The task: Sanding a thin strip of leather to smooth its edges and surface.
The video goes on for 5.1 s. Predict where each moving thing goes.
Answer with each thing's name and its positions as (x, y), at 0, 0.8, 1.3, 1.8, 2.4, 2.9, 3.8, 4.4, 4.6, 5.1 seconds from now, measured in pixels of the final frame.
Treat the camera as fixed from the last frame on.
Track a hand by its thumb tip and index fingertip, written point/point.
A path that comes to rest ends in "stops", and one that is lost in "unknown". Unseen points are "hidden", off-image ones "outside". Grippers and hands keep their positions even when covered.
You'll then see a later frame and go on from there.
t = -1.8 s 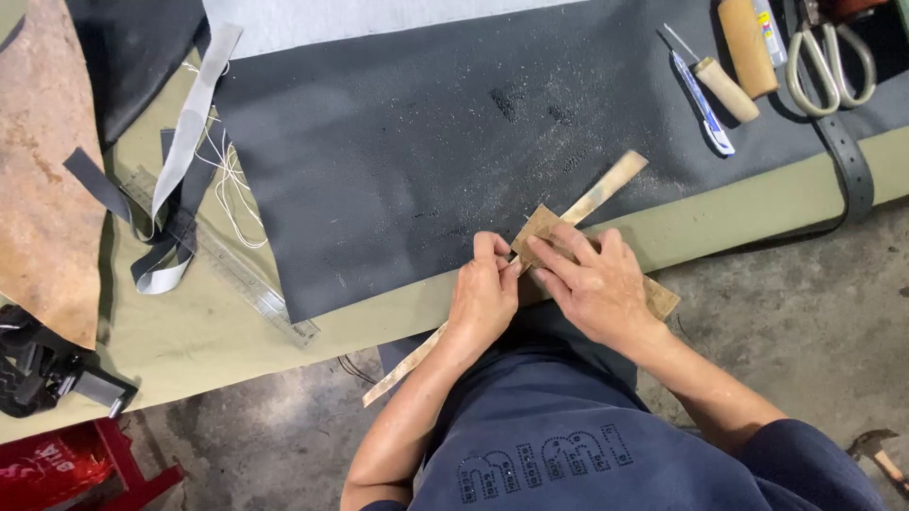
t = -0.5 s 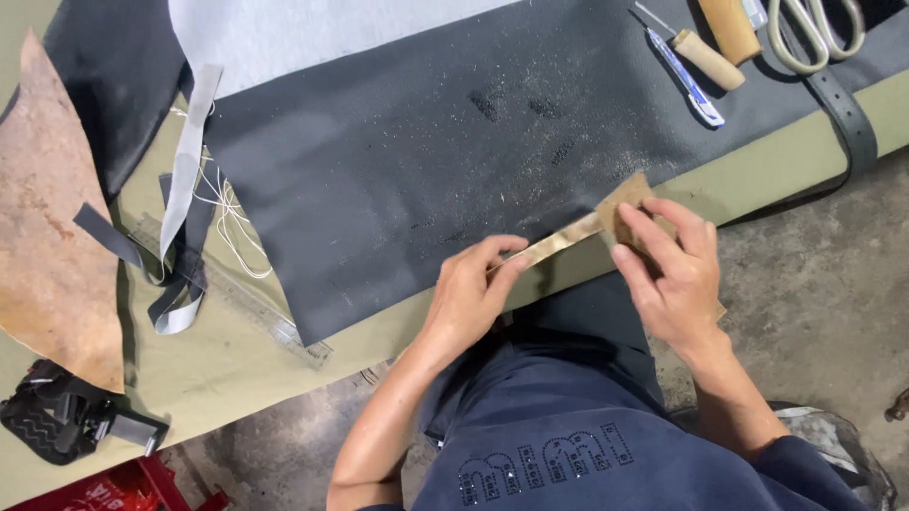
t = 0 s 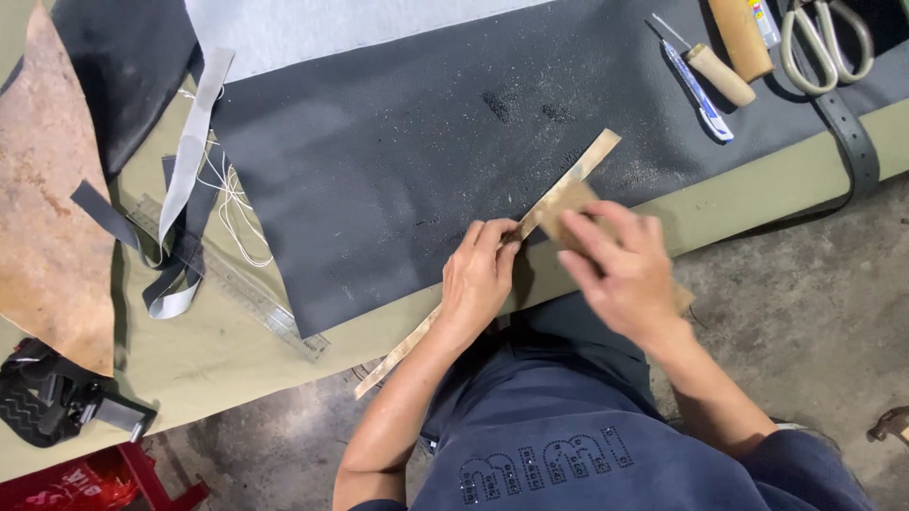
thin tan leather strip: (517, 234) (514, 242) (525, 242) (529, 250) (529, 251) (527, 249) (524, 244) (524, 254) stops
brown sandpaper piece: (604, 241) (655, 200) (642, 209) (647, 228) (646, 237) (635, 237) (589, 264) (612, 217) (593, 259) (624, 231)
left hand: (515, 246)/(516, 230) (511, 248)/(504, 239) (523, 244)/(517, 239) (525, 254)/(521, 243) stops
right hand: (563, 251)/(567, 217) (591, 221)/(581, 189) (590, 223)/(588, 190) (592, 235)/(583, 209) (580, 237)/(573, 216) (579, 237)/(575, 214) (542, 262)/(539, 243) (568, 212)/(569, 194) (545, 258)/(542, 238) (576, 227)/(573, 206)

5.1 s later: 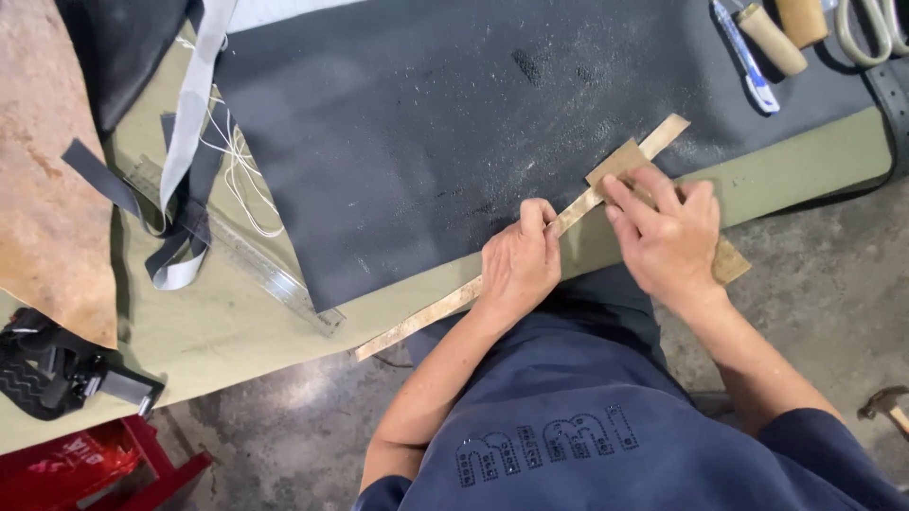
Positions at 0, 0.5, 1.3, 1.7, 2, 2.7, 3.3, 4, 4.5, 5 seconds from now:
thin tan leather strip: (554, 227) (554, 231) (555, 230) (549, 238) (546, 194) (541, 223) (542, 221) (542, 224) (542, 218) (531, 230)
brown sandpaper piece: (662, 209) (699, 200) (715, 173) (718, 178) (767, 126) (690, 179) (633, 216) (668, 201) (632, 220) (630, 220)
left hand: (551, 234)/(547, 223) (545, 232)/(545, 227) (547, 229)/(545, 227) (547, 243)/(545, 226) (533, 218)/(549, 208) (534, 225)/(531, 209) (542, 228)/(530, 212) (540, 232)/(530, 217) (540, 228)/(533, 219) (531, 245)/(513, 224)
right hand: (611, 203)/(608, 181) (648, 185)/(640, 168) (657, 159)/(654, 141) (662, 172)/(663, 150) (738, 147)/(756, 111) (640, 177)/(633, 159) (576, 224)/(574, 200) (610, 201)/(606, 178) (578, 229)/(569, 204) (575, 228)/(570, 204)

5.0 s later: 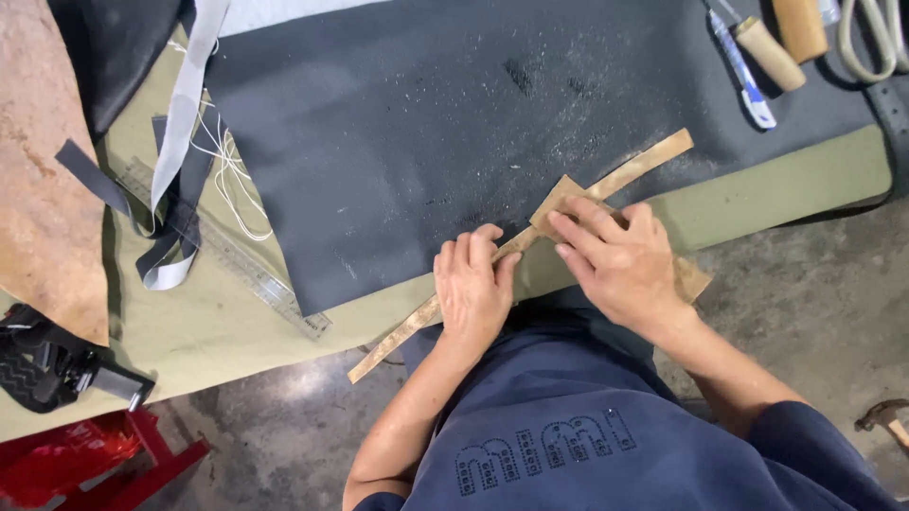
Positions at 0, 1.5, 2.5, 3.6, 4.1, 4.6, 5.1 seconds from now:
brown sandpaper piece: (615, 238) (609, 252) (650, 231) (611, 252) (593, 261) (609, 254) (639, 245)
left hand: (517, 259)/(499, 238) (505, 263)/(499, 250) (504, 264)/(495, 256) (501, 267)/(494, 254) (502, 269)/(496, 257) stops
right hand: (561, 244)/(556, 220) (551, 261)/(540, 241) (594, 237)/(590, 201) (556, 263)/(546, 234) (539, 270)/(530, 245) (555, 263)/(542, 239) (577, 250)/(571, 222)

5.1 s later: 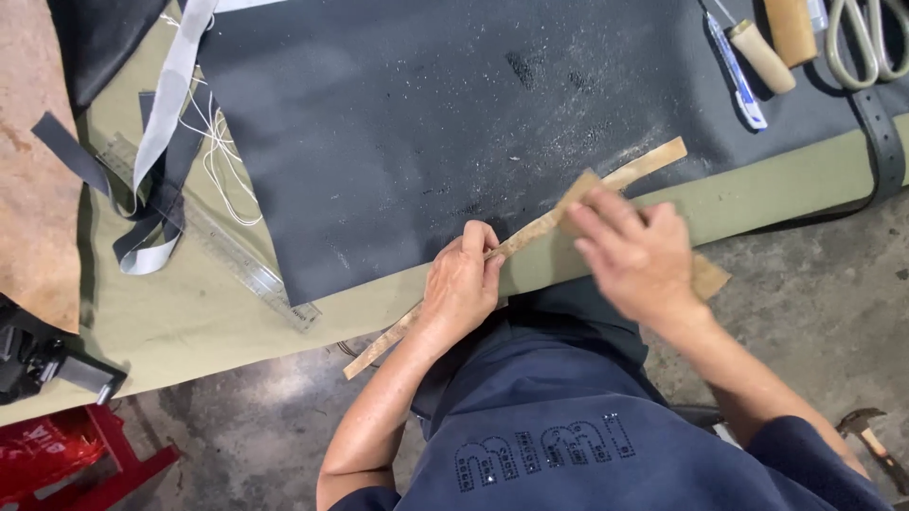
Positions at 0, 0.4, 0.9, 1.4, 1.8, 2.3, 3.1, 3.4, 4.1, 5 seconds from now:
thin tan leather strip: (508, 246) (514, 245) (526, 229) (545, 202) (558, 178) (570, 181) (573, 181) (574, 179) (574, 178) (560, 187)
brown sandpaper piece: (639, 233) (632, 226) (593, 241) (636, 209) (577, 225) (575, 224) (588, 239) (597, 234) (660, 206) (638, 208)
left hand: (497, 261)/(492, 248) (499, 264)/(496, 242) (483, 261)/(481, 237) (479, 264)/(470, 242) (489, 241)/(480, 229) (495, 237)/(488, 240) (502, 244)/(498, 251) (501, 243)/(496, 251) (500, 266)/(502, 253) (533, 388)/(531, 341)
right hand: (577, 238)/(571, 210) (592, 233)/(588, 200) (542, 250)/(532, 222) (595, 211)/(591, 176) (528, 235)/(518, 208) (526, 232)/(517, 204) (541, 252)/(532, 225) (553, 248)/(538, 223) (610, 205)/(606, 175) (590, 214)/(593, 182)

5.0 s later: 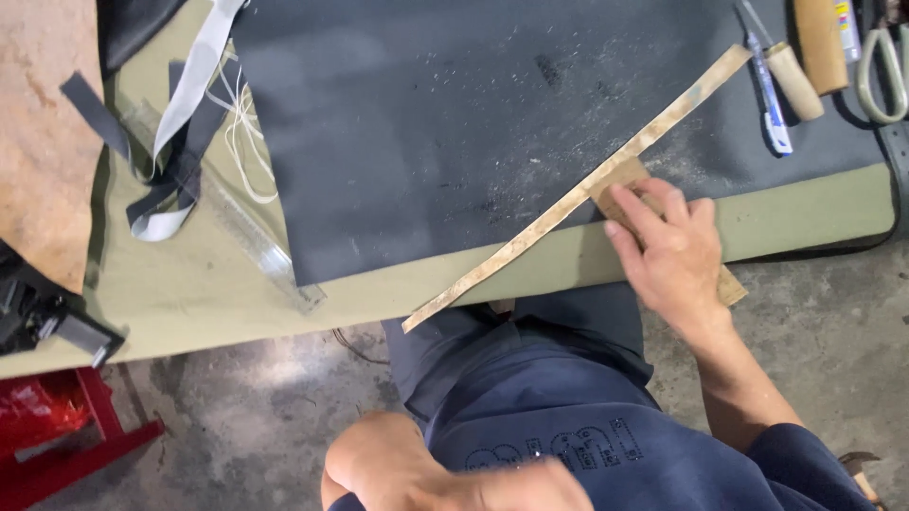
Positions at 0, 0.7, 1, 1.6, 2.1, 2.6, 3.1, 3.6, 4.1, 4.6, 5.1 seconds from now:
thin tan leather strip: (579, 194) (570, 212) (582, 192) (593, 196) (619, 177) (590, 194) (608, 179) (601, 184) (596, 186) (603, 180) (578, 199)
brown sandpaper piece: (656, 223) (642, 233) (573, 268) (586, 244) (626, 220) (650, 199) (599, 224) (555, 243) (571, 237) (604, 228) (638, 226)
left hand: (546, 385)/(549, 336) (492, 285)/(486, 277) (486, 262)/(487, 259) (500, 249)/(494, 251) stops
right hand: (607, 225)/(614, 192) (590, 235)/(588, 205) (529, 280)/(521, 249) (535, 256)/(527, 231) (584, 223)/(580, 192) (596, 208)/(598, 178) (553, 232)/(547, 198) (508, 253)/(498, 224) (522, 247)/(510, 218) (553, 230)/(542, 202) (592, 218)/(590, 189)

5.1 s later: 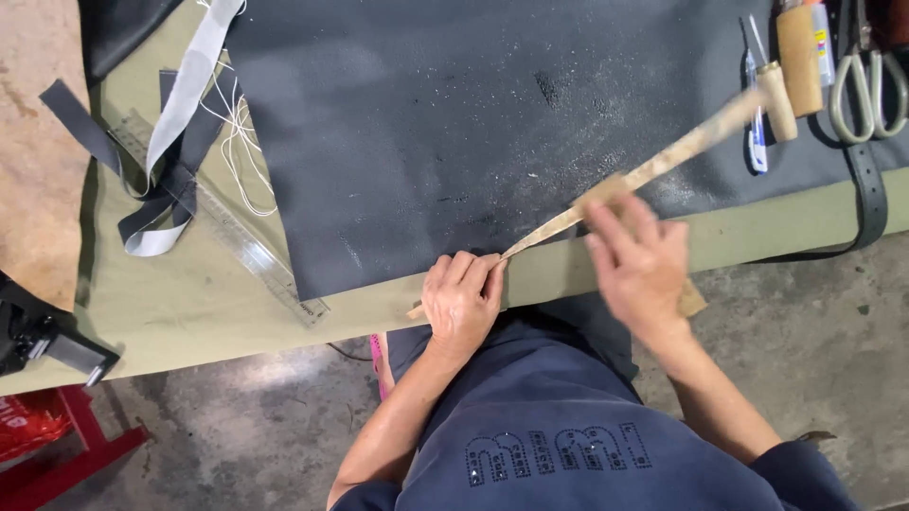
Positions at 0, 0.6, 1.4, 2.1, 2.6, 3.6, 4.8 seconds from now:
thin tan leather strip: (577, 213) (584, 192) (606, 199) (592, 171) (507, 223) (554, 253) (527, 246)
brown sandpaper piece: (635, 241) (619, 264) (672, 228) (699, 214) (743, 220) (708, 225) (672, 221)
left hand: (500, 259)/(497, 262) (508, 263)/(508, 267) (525, 291)/(521, 275) (580, 237)/(578, 220) (523, 247)/(497, 228) (554, 251)/(547, 257) (534, 249)/(527, 244)
right hand: (591, 233)/(590, 206) (570, 264)/(564, 235) (633, 232)/(637, 201) (687, 227)/(700, 191) (723, 240)/(737, 202) (687, 244)/(710, 199) (623, 216)/(626, 186)

